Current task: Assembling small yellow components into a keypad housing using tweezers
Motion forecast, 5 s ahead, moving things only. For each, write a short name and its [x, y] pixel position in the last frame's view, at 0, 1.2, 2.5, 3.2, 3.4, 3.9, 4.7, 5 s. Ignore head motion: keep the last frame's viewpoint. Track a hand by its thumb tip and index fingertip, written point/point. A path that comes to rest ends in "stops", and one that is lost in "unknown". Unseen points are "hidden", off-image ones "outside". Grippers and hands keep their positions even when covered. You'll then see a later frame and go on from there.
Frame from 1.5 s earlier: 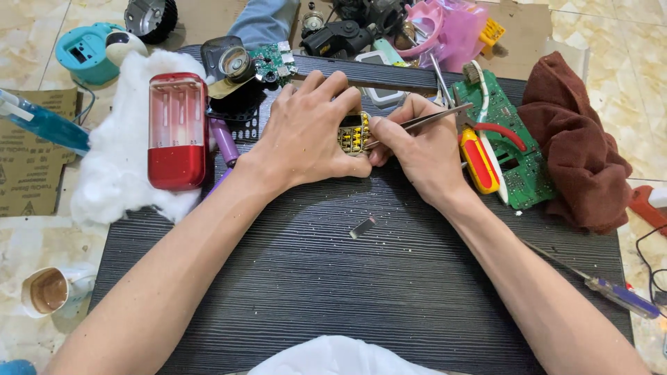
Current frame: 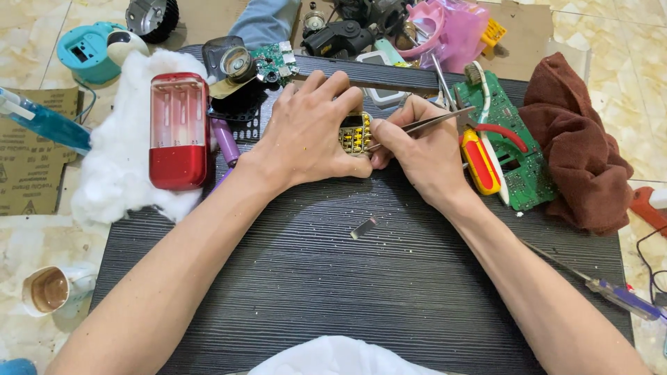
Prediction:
right hand: [373, 122]/[392, 136] [372, 120]/[391, 135] [371, 111]/[393, 120] stops

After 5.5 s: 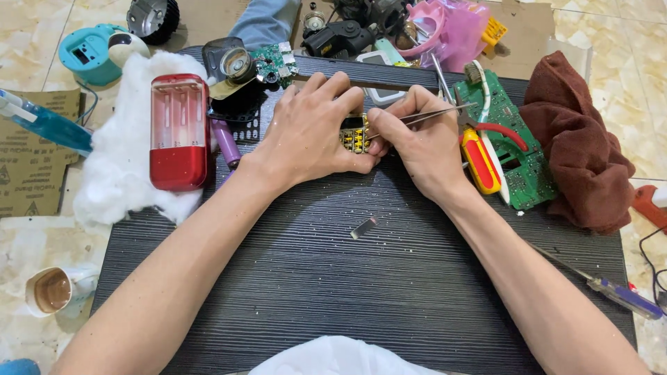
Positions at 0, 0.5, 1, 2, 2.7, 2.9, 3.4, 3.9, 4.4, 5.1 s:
left hand: [373, 161]/[350, 119] [372, 161]/[350, 119] [373, 162]/[351, 118] [372, 163]/[351, 118] [371, 162]/[351, 118] [373, 163]/[350, 118] [383, 160]/[352, 117] [378, 154]/[353, 112] [385, 155]/[350, 117] [390, 149]/[350, 112]
right hand: [370, 109]/[391, 124] [371, 108]/[393, 121] [368, 113]/[390, 125] [365, 116]/[387, 128] [367, 112]/[389, 124] [366, 117]/[390, 129] [384, 101]/[405, 117] [386, 118]/[404, 120] [381, 121]/[396, 126] [379, 121]/[396, 130]

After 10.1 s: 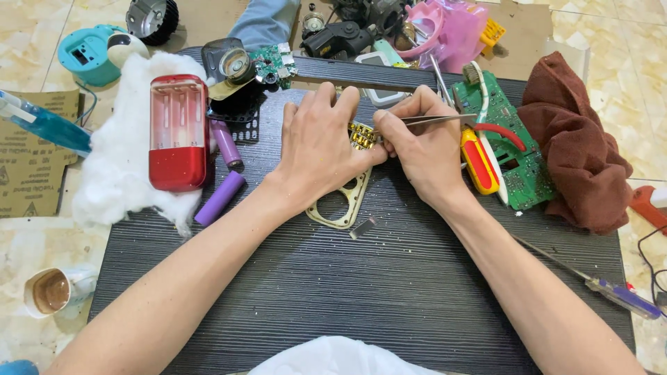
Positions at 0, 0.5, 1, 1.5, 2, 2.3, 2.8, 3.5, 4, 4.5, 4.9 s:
keypad housing with yellow keys: [360, 141] [360, 140] [360, 140] [353, 140] [348, 131] [350, 133] [351, 133] [353, 133] stops
metal tweezers: [423, 120] [424, 123] [424, 120] [433, 121] [432, 130] [431, 125] [419, 123] [425, 122] [430, 126] stops
left hand: [387, 147]/[351, 115] [387, 148]/[351, 115] [387, 147]/[352, 114] [378, 158]/[353, 118] [362, 151]/[355, 107] [362, 156]/[353, 110] [368, 154]/[348, 113] [368, 153]/[350, 111] [369, 151]/[353, 106] [377, 162]/[361, 102] [371, 153]/[358, 106]
right hand: [378, 111]/[395, 125] [377, 112]/[395, 126] [377, 111]/[393, 124] [382, 110]/[406, 119] [379, 130]/[398, 129] [383, 119]/[395, 125] [373, 115]/[386, 123] [378, 112]/[394, 120] [381, 121]/[395, 125] [400, 103]/[411, 108] [394, 112]/[410, 114]

